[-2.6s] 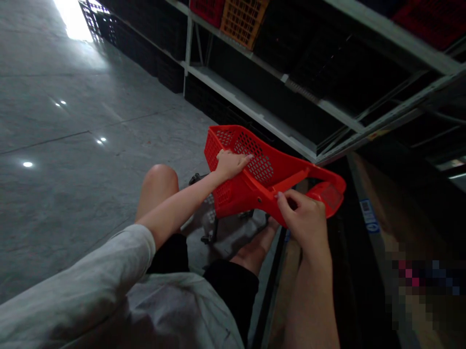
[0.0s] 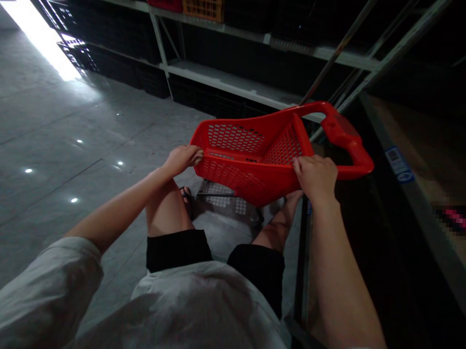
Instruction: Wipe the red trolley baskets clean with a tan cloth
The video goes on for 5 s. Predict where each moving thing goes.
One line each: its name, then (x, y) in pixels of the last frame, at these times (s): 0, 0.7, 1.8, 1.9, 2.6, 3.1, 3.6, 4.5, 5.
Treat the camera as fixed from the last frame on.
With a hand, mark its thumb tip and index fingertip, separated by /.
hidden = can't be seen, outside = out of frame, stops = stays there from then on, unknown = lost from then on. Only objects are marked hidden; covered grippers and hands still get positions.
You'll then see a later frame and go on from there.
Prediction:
red shopping trolley: (262, 158) (264, 154) (266, 155) (266, 155) (270, 152) (269, 155) (271, 155) (273, 158) (274, 154)
tan cloth: (195, 156) (215, 169) (203, 160) (200, 152) (259, 172) (239, 173) (271, 181) (252, 191) (252, 189)
left hand: (203, 153)/(201, 153) (210, 170)/(206, 158) (200, 164)/(199, 158) (198, 158)/(196, 152) (231, 153)/(244, 158) (232, 166)/(228, 165) (243, 169)/(234, 170) (246, 170)/(235, 174) (241, 170)/(241, 170)
right hand: (293, 161)/(294, 168) (246, 167)/(248, 165) (247, 171)/(247, 165) (248, 171)/(247, 165) (263, 181)/(267, 170) (245, 182)/(241, 170) (270, 185)/(270, 180) (252, 194)/(252, 188) (245, 190)/(251, 187)

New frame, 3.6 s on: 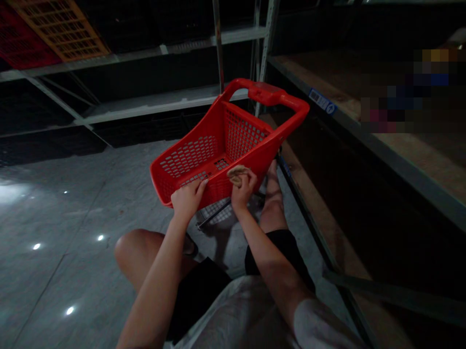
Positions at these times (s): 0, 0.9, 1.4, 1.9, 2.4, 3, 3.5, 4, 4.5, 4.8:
tan cloth: (237, 174) (228, 193) (227, 192) (210, 190) (203, 192) (192, 205) (211, 193) (231, 171) (241, 169) (233, 191)
left hand: (205, 181)/(200, 186) (208, 181)/(202, 189) (202, 184)/(205, 182) (182, 189)/(185, 196) (185, 189)/(185, 202) (184, 189)/(186, 201) (186, 189)/(187, 201) (218, 172)/(219, 181) (218, 174)/(216, 183) (217, 175)/(215, 184)
right hand: (239, 179)/(237, 174) (230, 196)/(227, 190) (221, 197)/(225, 191) (210, 195)/(212, 190) (202, 196)/(201, 192) (193, 212)/(187, 211) (217, 196)/(213, 191) (233, 177)/(232, 170) (242, 171)/(242, 166) (232, 193)/(233, 192)

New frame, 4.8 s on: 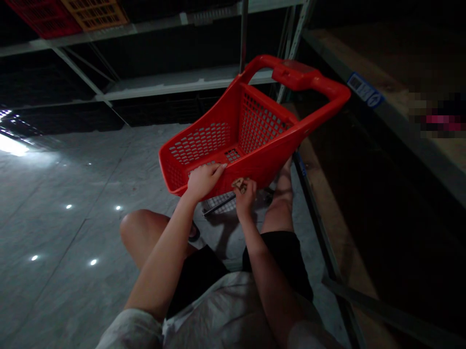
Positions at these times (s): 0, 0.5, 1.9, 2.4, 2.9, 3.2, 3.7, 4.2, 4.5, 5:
red shopping trolley: (237, 136) (237, 138) (231, 143) (229, 151) (232, 145) (234, 146) (234, 137) (238, 133) (240, 135) (235, 138)
tan cloth: (240, 184) (275, 146) (307, 110) (268, 145) (222, 191) (260, 155) (243, 190) (229, 209) (236, 198) (254, 200)
left hand: (224, 165)/(221, 174) (224, 167)/(221, 174) (230, 171)/(228, 178) (202, 188)/(201, 193) (212, 198)/(214, 205) (231, 197)/(230, 202) (224, 205)/(218, 204) (222, 203)/(214, 205) (228, 204)/(219, 204) (224, 197)/(225, 191)
right hand: (238, 186)/(239, 184) (274, 155)/(277, 147) (310, 121)/(304, 110) (270, 153)/(261, 148) (228, 199)/(215, 197) (267, 159)/(258, 153) (245, 199)/(241, 191) (230, 213)/(226, 210) (236, 207)/(235, 200) (251, 210)/(253, 204)

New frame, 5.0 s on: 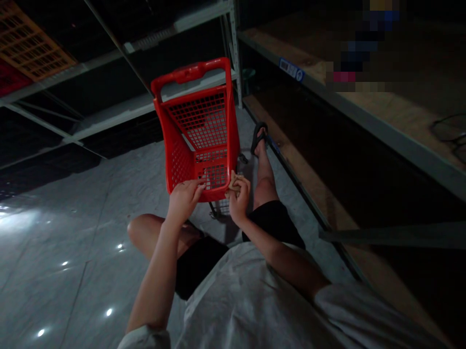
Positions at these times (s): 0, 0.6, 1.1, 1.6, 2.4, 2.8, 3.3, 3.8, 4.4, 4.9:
red shopping trolley: (199, 136) (193, 135) (190, 137) (179, 142) (172, 142) (172, 142) (171, 147) (171, 148) (173, 146) (176, 145)
tan cloth: (234, 183) (235, 192) (237, 187) (225, 191) (213, 190) (213, 190) (238, 158) (223, 191) (224, 193) (225, 194)
left hand: (205, 187)/(206, 183) (214, 185)/(207, 189) (211, 187)/(209, 192) (212, 186)/(209, 190) (208, 184)/(207, 192) (207, 185)/(206, 190) (203, 190)/(204, 192) (203, 190)/(205, 193) (216, 183)/(217, 183) (188, 173)/(185, 175)
right hand: (234, 193)/(233, 187) (236, 195)/(236, 190) (236, 191)/(237, 184) (224, 194)/(224, 188) (213, 200)/(210, 195) (216, 196)/(212, 192) (238, 165)/(239, 159) (226, 190)/(226, 187) unknown

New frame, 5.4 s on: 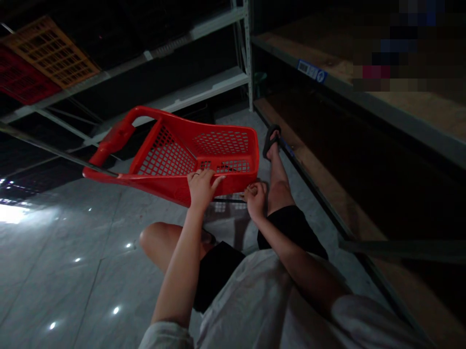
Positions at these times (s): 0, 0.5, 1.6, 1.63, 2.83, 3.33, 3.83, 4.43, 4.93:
red shopping trolley: (186, 157) (184, 172) (188, 173) (187, 173) (191, 168) (190, 164) (184, 169) stops
tan cloth: (250, 191) (256, 179) (272, 158) (271, 157) (222, 194) (215, 207) (190, 183) (236, 140) (225, 156)
left hand: (222, 175)/(215, 175) (230, 177)/(227, 177) (201, 184)/(193, 191) (201, 184)/(193, 191) (205, 177)/(197, 182) (203, 182)/(205, 176) (127, 193)/(139, 202) (161, 187)/(164, 193) (160, 187)/(164, 191)
right hand: (250, 191)/(251, 188) (257, 182)/(257, 179) (271, 162)/(274, 156) (270, 161)/(274, 156) (228, 197)/(225, 191) (217, 206)/(217, 201) (196, 190)/(190, 188) (234, 153)/(227, 147) (223, 171)/(215, 166)

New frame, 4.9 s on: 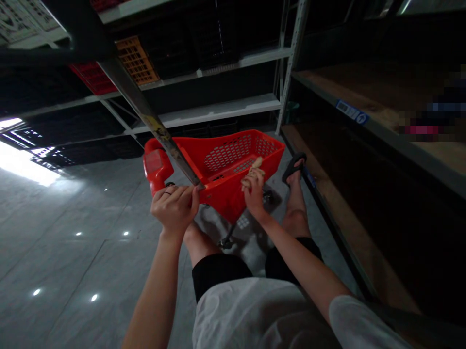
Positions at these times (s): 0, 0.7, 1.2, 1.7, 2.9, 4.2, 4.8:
tan cloth: (253, 172) (235, 187) (227, 189) (230, 204) (216, 212) (241, 171) (253, 158)
left hand: (195, 186)/(196, 191) (203, 183)/(203, 187) (204, 184)/(204, 188) (204, 185)/(204, 188) (177, 186)/(191, 191) (203, 184)/(208, 195) (183, 204)/(195, 210)
right hand: (247, 185)/(242, 179) (221, 192)/(221, 184) (217, 192)/(220, 184) (222, 205)/(228, 199) (197, 219)/(187, 213) (240, 174)/(238, 166) (252, 161)/(249, 156)

